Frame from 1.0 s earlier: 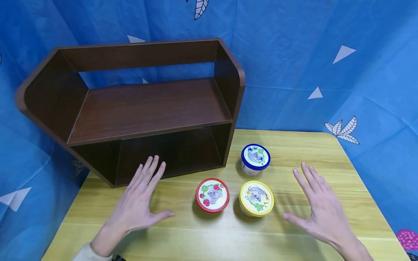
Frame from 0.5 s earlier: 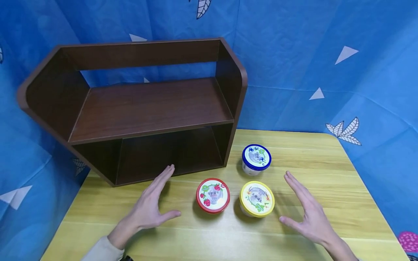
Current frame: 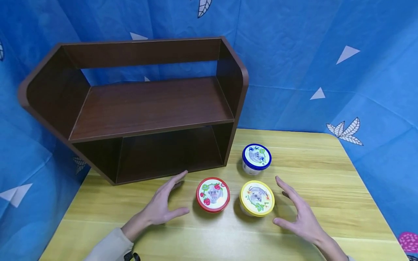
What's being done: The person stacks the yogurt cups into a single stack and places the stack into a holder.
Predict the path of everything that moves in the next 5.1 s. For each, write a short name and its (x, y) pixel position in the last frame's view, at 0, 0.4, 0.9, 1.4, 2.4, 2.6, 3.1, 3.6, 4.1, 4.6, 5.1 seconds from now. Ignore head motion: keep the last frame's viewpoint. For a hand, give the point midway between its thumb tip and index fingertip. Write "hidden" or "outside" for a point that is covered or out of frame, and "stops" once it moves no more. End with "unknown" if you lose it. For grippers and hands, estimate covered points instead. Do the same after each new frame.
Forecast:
yogurt cup with yellow lid: (257, 199) (257, 199) (257, 199) (257, 199) (256, 199) (256, 200) (257, 197) (260, 192) (259, 183) (255, 178) (247, 178)
left hand: (189, 189) (200, 191) (207, 193) (211, 193) unknown
right hand: (275, 199) (269, 201) (265, 201) (264, 199) (262, 199) (262, 199) (263, 197) (266, 192) (267, 184) (265, 179) (256, 178)

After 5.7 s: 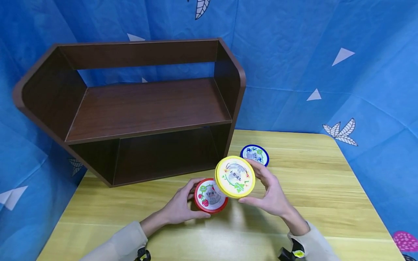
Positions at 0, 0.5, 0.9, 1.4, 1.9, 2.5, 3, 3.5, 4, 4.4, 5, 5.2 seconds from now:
yogurt cup with yellow lid: (234, 178) (227, 179) (222, 183) (218, 186) (215, 186) stops
right hand: (242, 178) (236, 179) (231, 182) (228, 184) (225, 183) (224, 183) (227, 182) (242, 174) (263, 163) (273, 158) stops

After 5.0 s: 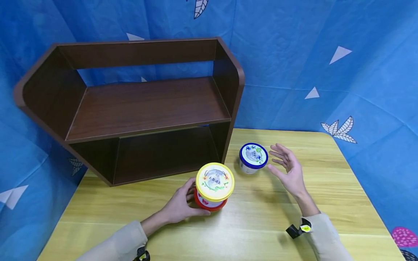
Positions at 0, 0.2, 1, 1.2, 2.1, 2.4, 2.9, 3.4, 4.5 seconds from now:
yogurt cup with blue lid: (253, 158) (253, 158) (253, 158) (253, 158) (253, 158) (253, 158) (253, 158) (253, 157) (261, 161)
right hand: (273, 155) (272, 154) (265, 155) (264, 155) (259, 156) (259, 157) (259, 157) (259, 157) (268, 159)

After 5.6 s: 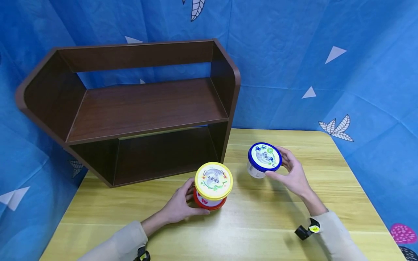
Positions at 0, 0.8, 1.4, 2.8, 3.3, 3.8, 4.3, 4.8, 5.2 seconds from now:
yogurt cup with blue lid: (264, 159) (260, 157) (259, 154) (249, 154) (243, 157) (232, 163) (227, 165) (223, 165) (219, 166)
right hand: (272, 159) (270, 157) (269, 155) (259, 153) (251, 155) (242, 160) (238, 161) (233, 160) (229, 161)

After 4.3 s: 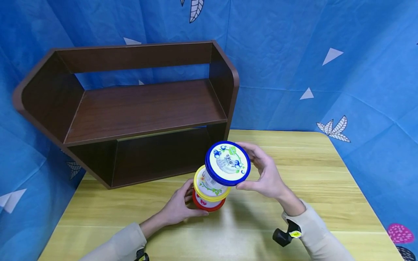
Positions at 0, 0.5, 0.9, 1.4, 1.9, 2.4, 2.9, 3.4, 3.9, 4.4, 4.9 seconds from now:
yogurt cup with blue lid: (226, 165) (222, 166) (218, 167) stops
right hand: (236, 162) (232, 161) (228, 162) (227, 161) (226, 160) (228, 160) (241, 143) (248, 121) (244, 101) (242, 88) (237, 77)

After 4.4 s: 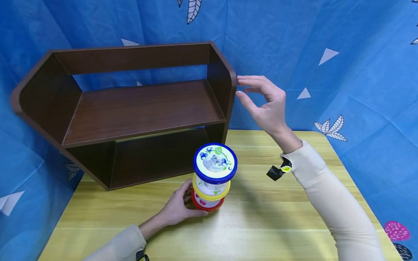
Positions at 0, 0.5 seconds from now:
right hand: (240, 88) (235, 78)

